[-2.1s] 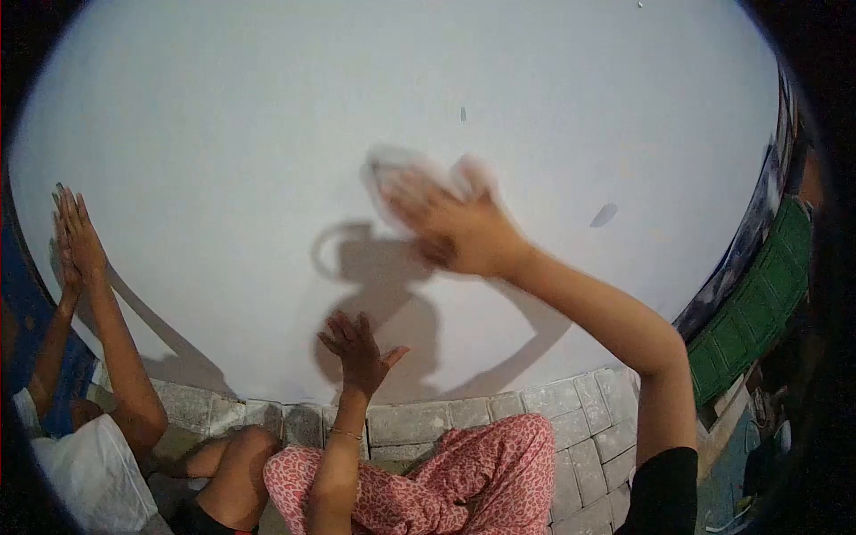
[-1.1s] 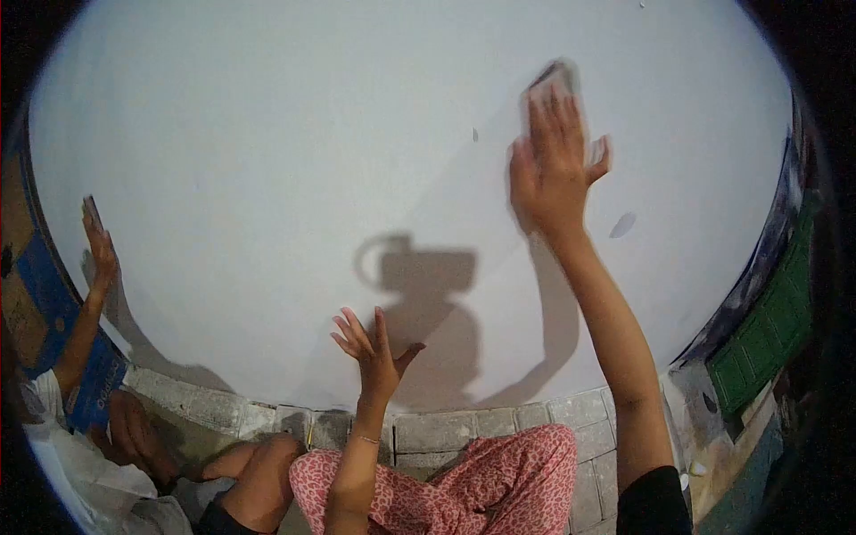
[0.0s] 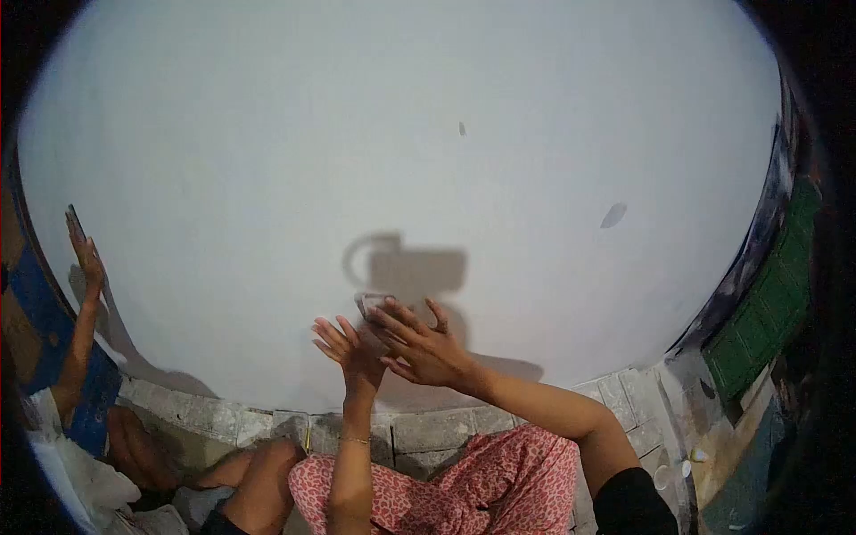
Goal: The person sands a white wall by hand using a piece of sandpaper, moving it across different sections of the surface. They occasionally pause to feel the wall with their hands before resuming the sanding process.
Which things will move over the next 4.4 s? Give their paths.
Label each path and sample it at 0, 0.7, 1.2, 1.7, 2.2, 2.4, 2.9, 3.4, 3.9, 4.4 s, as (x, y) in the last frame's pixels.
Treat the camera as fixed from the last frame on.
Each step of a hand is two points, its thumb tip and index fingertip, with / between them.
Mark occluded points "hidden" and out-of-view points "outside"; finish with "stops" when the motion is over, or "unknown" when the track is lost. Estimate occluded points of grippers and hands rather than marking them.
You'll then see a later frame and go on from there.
folded gray sandpaper: (380, 312) (459, 239) (617, 158) (432, 154) (401, 116) (397, 148) (544, 25) (583, 37) (366, 266) (655, 108)
right hand: (392, 352)/(375, 318) (433, 297)/(435, 255) (569, 164)/(606, 146) (447, 225)/(424, 180) (404, 195)/(386, 146) (430, 209)/(393, 178) (500, 66)/(517, 27) (560, 68)/(567, 32) (407, 290)/(374, 267) (632, 109)/(648, 94)

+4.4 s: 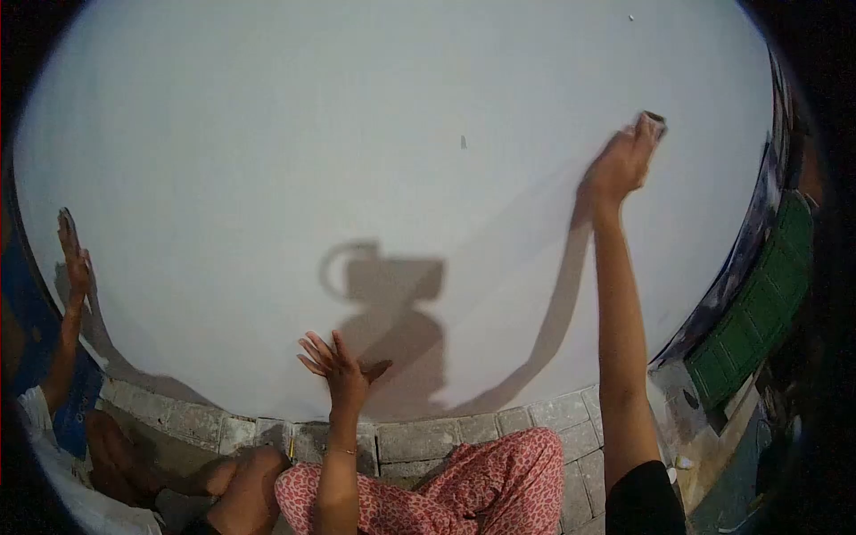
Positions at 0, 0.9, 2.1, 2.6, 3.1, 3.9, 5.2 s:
folded gray sandpaper: (650, 128) (377, 266) (432, 176) (336, 267) (342, 127) (341, 272) (538, 238)
left hand: (390, 362)/(333, 332) (389, 362)/(333, 332) (374, 349)/(334, 303) (375, 348)/(332, 305) (377, 349)/(331, 307) stops
right hand: (628, 129)/(644, 114) (397, 320)/(375, 292) (425, 242)/(415, 200) (383, 291)/(352, 270) (355, 194)/(334, 156) (381, 306)/(351, 280) (506, 285)/(521, 246)

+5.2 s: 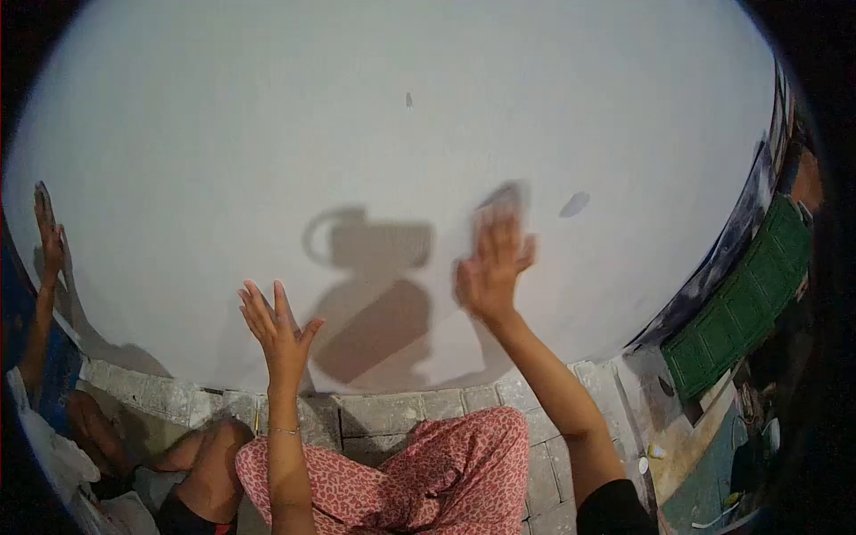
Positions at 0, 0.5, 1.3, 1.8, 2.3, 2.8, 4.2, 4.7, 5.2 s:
folded gray sandpaper: (500, 207) (481, 192) (396, 179) (489, 218) (479, 141) (377, 47) (310, 82) (361, 78) (495, 190)
left hand: (324, 321)/(277, 281) (324, 313)/(279, 278) (429, 216)/(416, 162) (489, 251)/(520, 221) (489, 183)/(500, 135) (416, 57)/outside (363, 84)/(322, 35) (406, 105)/(388, 46) (508, 239)/(527, 197)
right hand: (463, 257)/(480, 215) (440, 244)/(457, 199) (446, 396)/(439, 392) (425, 400)/(421, 394) stops

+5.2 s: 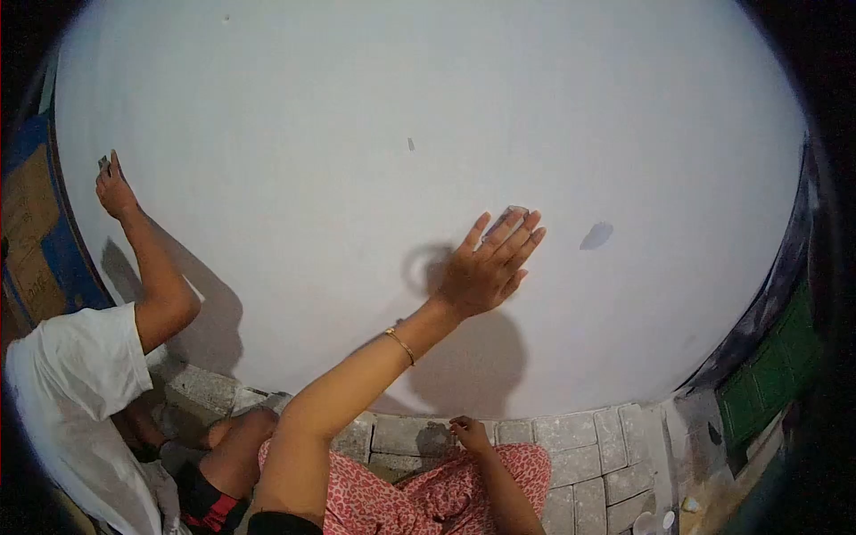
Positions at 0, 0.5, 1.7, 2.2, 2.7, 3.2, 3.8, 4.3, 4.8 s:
folded gray sandpaper: (510, 225) (360, 135) (479, 127) (521, 263) (443, 194) (346, 140) (350, 123) (405, 127) (487, 189)
left hand: (524, 272)/(539, 231) (409, 148)/(369, 105) (509, 170)/(517, 118) (513, 296)/(541, 270) (470, 234)/(460, 184) (388, 151)/(338, 113) (392, 143)/(360, 96) (432, 165)/(431, 115) (475, 235)/(502, 198)
right hand: (454, 424)/(452, 420) (447, 426)/(447, 421) (451, 428)/(450, 425) (449, 428)/(450, 424) (446, 429)/(448, 424) (446, 425)/(446, 420) (482, 240)/(506, 199) (485, 243)/(506, 201) (499, 243)/(518, 205)

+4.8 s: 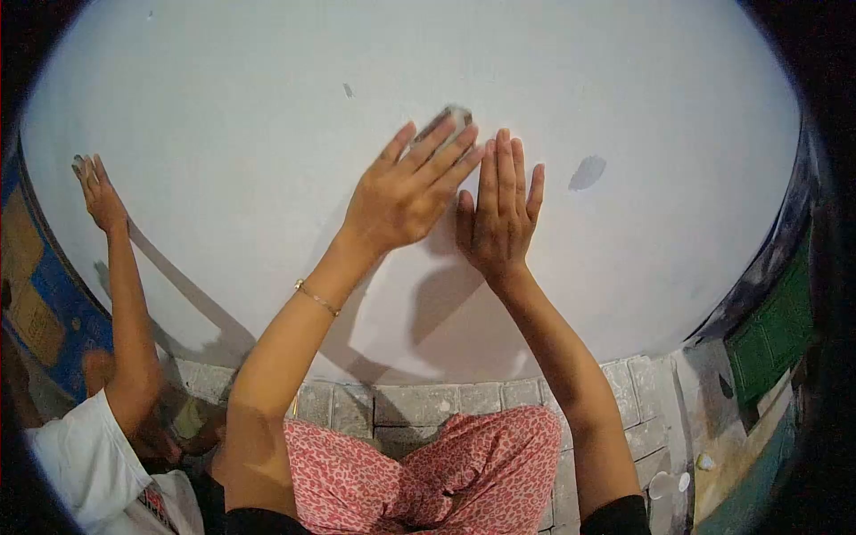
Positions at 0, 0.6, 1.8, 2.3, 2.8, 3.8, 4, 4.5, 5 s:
folded gray sandpaper: (447, 128) (411, 177) (222, 206) (289, 158) (448, 169) (252, 33) (472, 132) (274, 2) (381, 66)
left hand: (440, 183)/(466, 136) (414, 218)/(418, 171) (256, 203)/(214, 192) (336, 180)/(299, 138) (453, 221)/(475, 181) (307, 43)/(253, 8) (480, 191)/(497, 140) (359, 10)/outside (417, 132)/(412, 65)
right hand: (469, 190)/(487, 143) (473, 188)/(484, 146) (475, 189)/(484, 149) (482, 189)/(483, 150) (435, 387)/(428, 364) (435, 388)/(433, 383) (434, 392)/(434, 387) (439, 392)/(435, 390) (443, 390)/(440, 386)

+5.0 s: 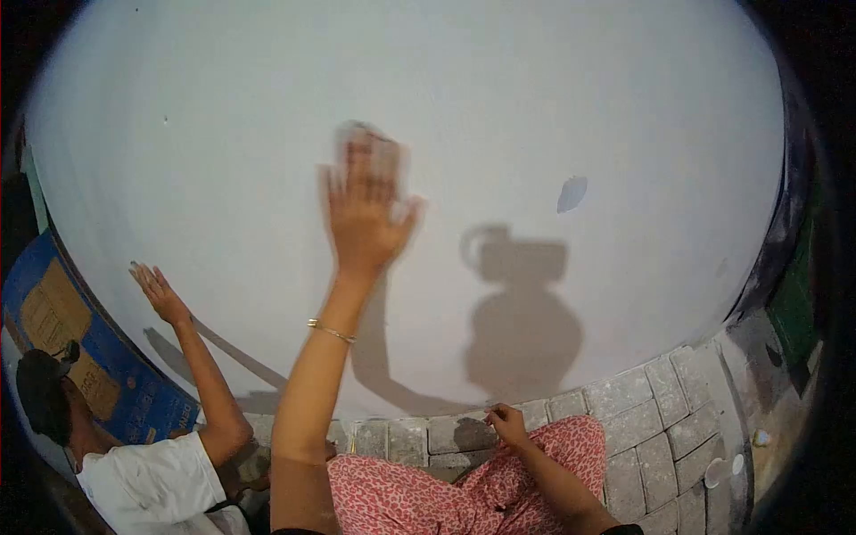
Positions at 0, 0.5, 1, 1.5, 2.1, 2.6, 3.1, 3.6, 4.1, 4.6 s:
folded gray sandpaper: (369, 150) (435, 241) (299, 256) (261, 301) (303, 317) (430, 312) (361, 297) (282, 256) (359, 164) (382, 206)
left hand: (414, 199)/(393, 146) (453, 287)/(462, 250) (348, 264)/(305, 239) (294, 289)/(253, 290) (355, 318)/(314, 300) (451, 336)/(436, 306) (410, 302)/(367, 283) (339, 249)/(292, 230) (407, 203)/(378, 157) (418, 242)/(388, 201)
right hand: (489, 413)/(487, 410) (490, 412)/(488, 410) (491, 411)/(488, 408) (492, 409)/(490, 407) (493, 410)/(491, 408) (495, 410)/(492, 408) (493, 409)/(492, 407) (490, 410)/(489, 407) (491, 410)/(490, 407) (478, 407)/(473, 398)

